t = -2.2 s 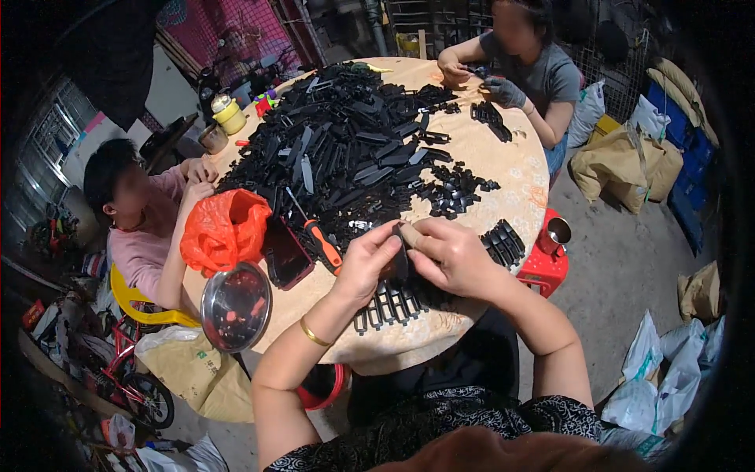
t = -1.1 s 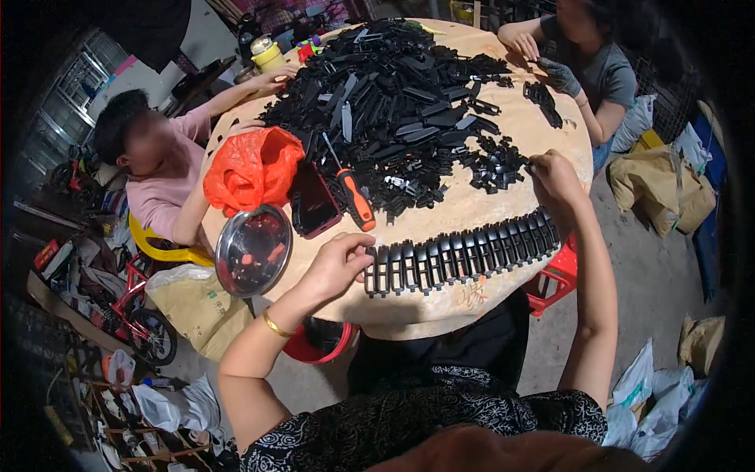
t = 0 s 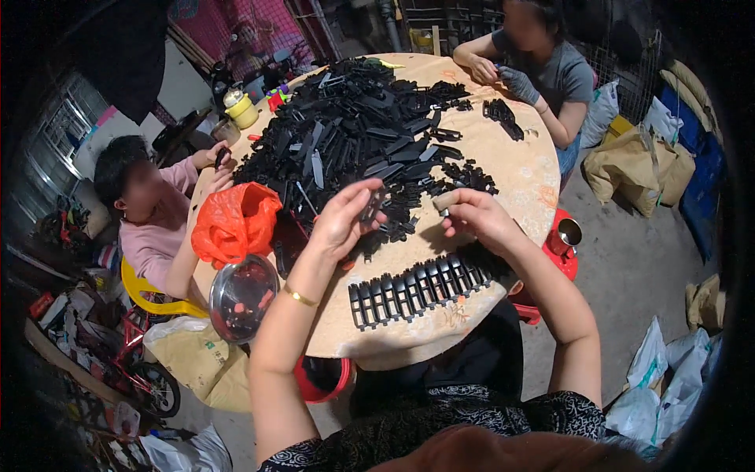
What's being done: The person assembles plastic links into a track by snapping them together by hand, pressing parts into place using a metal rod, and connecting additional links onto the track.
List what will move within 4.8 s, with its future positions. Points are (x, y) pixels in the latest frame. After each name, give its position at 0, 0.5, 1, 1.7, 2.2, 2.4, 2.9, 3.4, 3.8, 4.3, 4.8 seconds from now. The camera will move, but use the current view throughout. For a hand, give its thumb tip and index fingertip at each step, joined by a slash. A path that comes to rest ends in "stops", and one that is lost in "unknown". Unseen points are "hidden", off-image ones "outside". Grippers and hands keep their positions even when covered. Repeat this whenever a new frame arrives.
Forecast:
orange-handled screwdriver: (317, 230) (317, 230) (317, 230) (317, 230) (330, 226) (322, 222) (563, 160) (548, 152) (547, 157) (535, 157) (520, 155)
black plastic link: (373, 206) (403, 240) (403, 251) (524, 220) (528, 232) stops
left hand: (364, 189)/(377, 182) (393, 235)/(407, 235) (403, 237)/(412, 222) (352, 221)/(332, 198) (330, 224)/(301, 197) (319, 217)/(287, 197) (533, 184)/(526, 151) (545, 159)/(536, 171) (546, 167)/(542, 185) (539, 164)/(536, 185) (526, 156)/(527, 175)
right hand: (449, 209)/(436, 205) (416, 221)/(411, 211) (415, 240)/(407, 224) (524, 218)/(523, 200) (528, 222)/(527, 216) (521, 210)/(518, 201) (503, 189)/(503, 149) (507, 180)/(508, 171) (511, 183)/(512, 176) (503, 179)/(509, 170) (494, 176)/(496, 171)

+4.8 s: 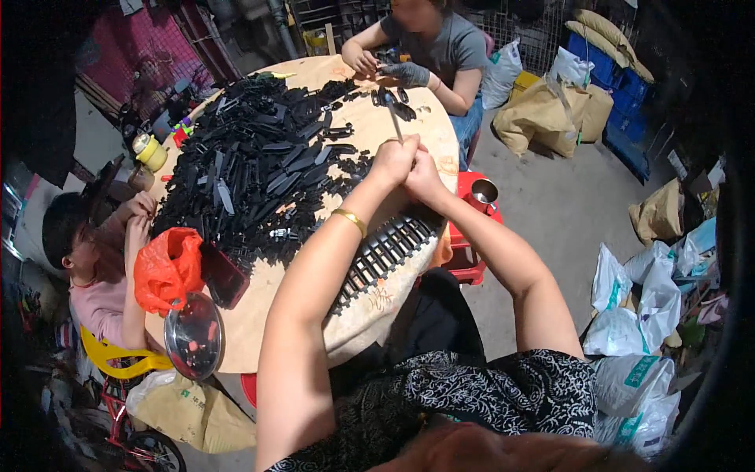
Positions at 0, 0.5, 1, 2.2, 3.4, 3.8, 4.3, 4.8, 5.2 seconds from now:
orange-handled screwdriver: (400, 138) (389, 148) (387, 151) (367, 161) (340, 176) (342, 173) (322, 192) (315, 199) (315, 198)
left hand: (416, 134)/(423, 151) (410, 148)/(422, 164) (408, 152)/(414, 170) (388, 160)/(395, 177) (369, 171)/(380, 185) (371, 169)/(380, 188) (360, 177)/(369, 193) (355, 183)/(365, 199) (353, 183)/(363, 199)
right hand: (389, 161)/(392, 155) (386, 176)/(387, 165) (381, 180)/(383, 167) (361, 187)/(363, 173) (345, 204)/(347, 186) (343, 206)/(342, 189) (333, 211)/(333, 194) (327, 218)/(327, 200) (326, 217)/(326, 201)

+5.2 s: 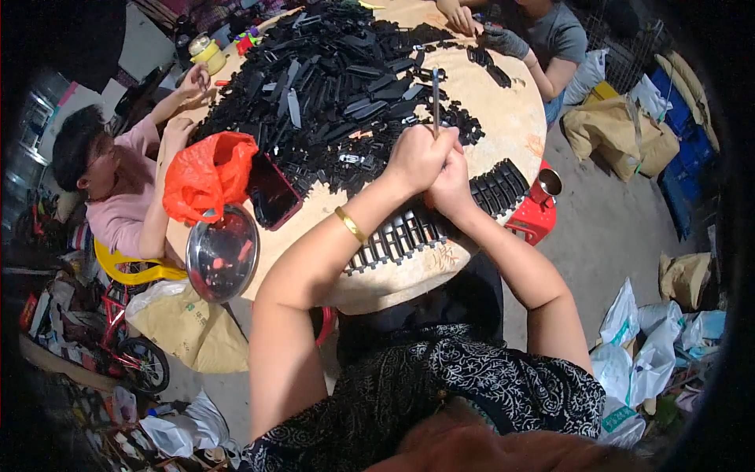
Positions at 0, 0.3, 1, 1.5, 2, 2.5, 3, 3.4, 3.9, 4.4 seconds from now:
orange-handled screwdriver: (436, 130) (414, 133) (395, 139) (385, 137) (377, 145) (364, 149) (365, 150) (349, 156) (337, 157) (323, 163)
left hand: (451, 130)/(453, 150) (436, 130)/(441, 152) (416, 137)/(423, 158) (405, 134)/(414, 153) (398, 137)/(405, 157) (387, 144)/(397, 162) (380, 147)/(389, 167) (364, 151)/(375, 168) (347, 152)/(361, 170) (336, 158)/(348, 173)
right hand: (412, 156)/(415, 140) (396, 163)/(400, 144) (379, 168)/(381, 152) (369, 170)/(373, 149) (362, 174)/(363, 157) (355, 180)/(356, 164) (347, 182)/(349, 173) (336, 191)/(337, 181) (322, 191)/(323, 177) (309, 195)/(311, 177)

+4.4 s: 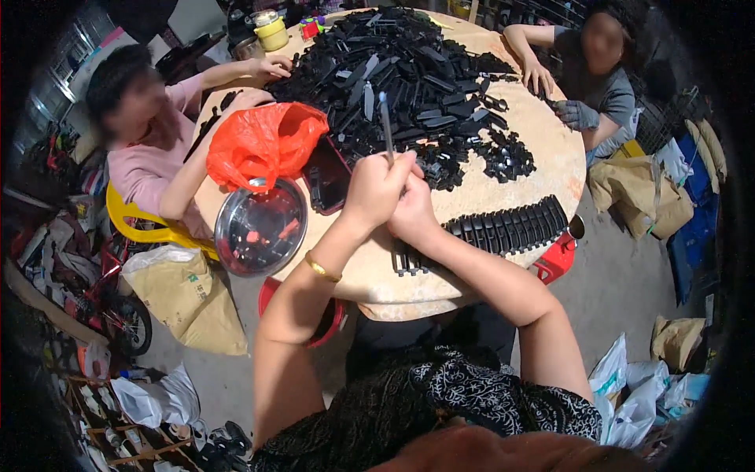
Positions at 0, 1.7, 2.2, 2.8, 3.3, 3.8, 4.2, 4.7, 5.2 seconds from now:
orange-handled screwdriver: (390, 157) (415, 155) stops
bunch of black plastic links: (538, 222) (546, 204) (532, 123) (554, 125) (554, 125) (554, 125) hidden hidden hidden
bunch of black plastic links: (484, 232) (484, 232) (484, 232) (482, 234) (532, 199) (545, 138) (548, 116) (562, 124) (562, 124)
bunch of black plastic links: (414, 258) (414, 258) (414, 258) (414, 258) (414, 258) (414, 258) (414, 258) (414, 247) (511, 229)
left hand: (412, 154)/(414, 173) (522, 241)/(525, 196) (515, 249)/(520, 203) (483, 263)/(488, 212) (537, 223)/(535, 182) (544, 162)/(541, 128) (552, 136)/(536, 94) (401, 275)/(400, 208) (495, 249)/(504, 202)
right hand: (372, 185)/(376, 168) (539, 220)/(544, 187) (522, 130)/(529, 113) (499, 257)/(506, 206) (540, 217)/(549, 184) (544, 147)/(550, 130) (555, 119)/(556, 114) (440, 279)/(435, 218) (505, 251)/(510, 208)

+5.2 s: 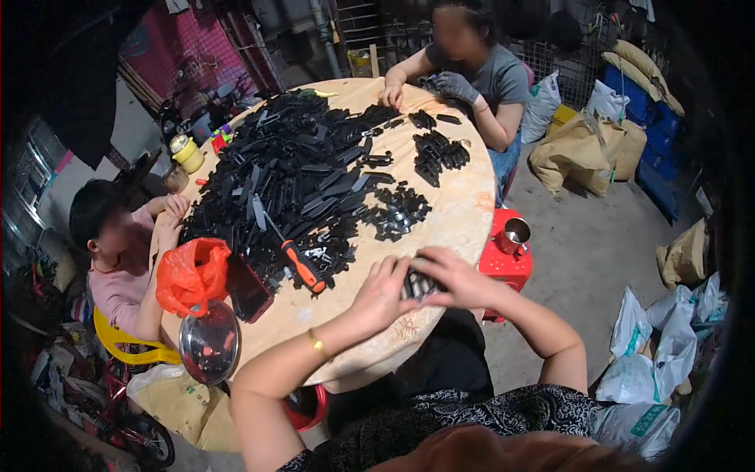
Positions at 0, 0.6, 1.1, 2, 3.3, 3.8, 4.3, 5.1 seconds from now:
bunch of black plastic links: (419, 283) (456, 173) (435, 167) stops
pile of small black clips: (396, 211) (396, 211) (382, 202) (372, 238) (382, 237) stops
black plastic link: hidden hidden hidden hidden (363, 276) (354, 280) (353, 288) (388, 305)
left hand: (415, 305)/(407, 258) (457, 179)/(444, 158) (426, 211)/(421, 194) (343, 191)/(335, 176) (367, 274)/(369, 257) (347, 263)/(363, 252) (350, 271)/(363, 258) (336, 216)/(323, 208)
right hand: (425, 303)/(414, 262) (452, 164)/(450, 157) (433, 194)/(437, 165) (376, 264)/(371, 229) (381, 276)/(373, 268) (375, 267)/(371, 259) (364, 286)/(355, 267) (408, 265)/(413, 256)

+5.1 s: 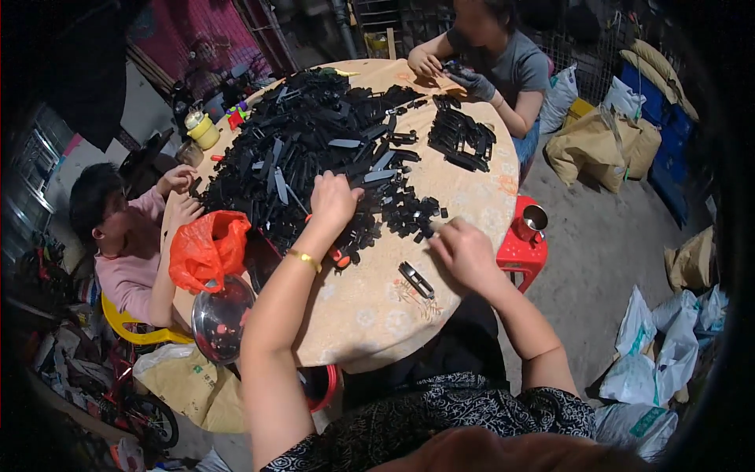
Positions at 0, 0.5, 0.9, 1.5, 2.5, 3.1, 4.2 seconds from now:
black plastic link: hidden hidden (370, 222) (393, 251) (415, 280) stops
left hand: (359, 191)/(346, 182) (349, 182)/(337, 176) (366, 213)/(373, 211) (389, 235)/(399, 223) (410, 283)/(412, 256) (428, 314)/(425, 260) (392, 224)/(394, 215)
right hand: (434, 243)/(439, 233) (439, 234)/(443, 226) (419, 239)/(411, 224) (405, 240)/(397, 226) (428, 278)/(423, 263) (439, 217)/(439, 206) (410, 227)/(403, 213)

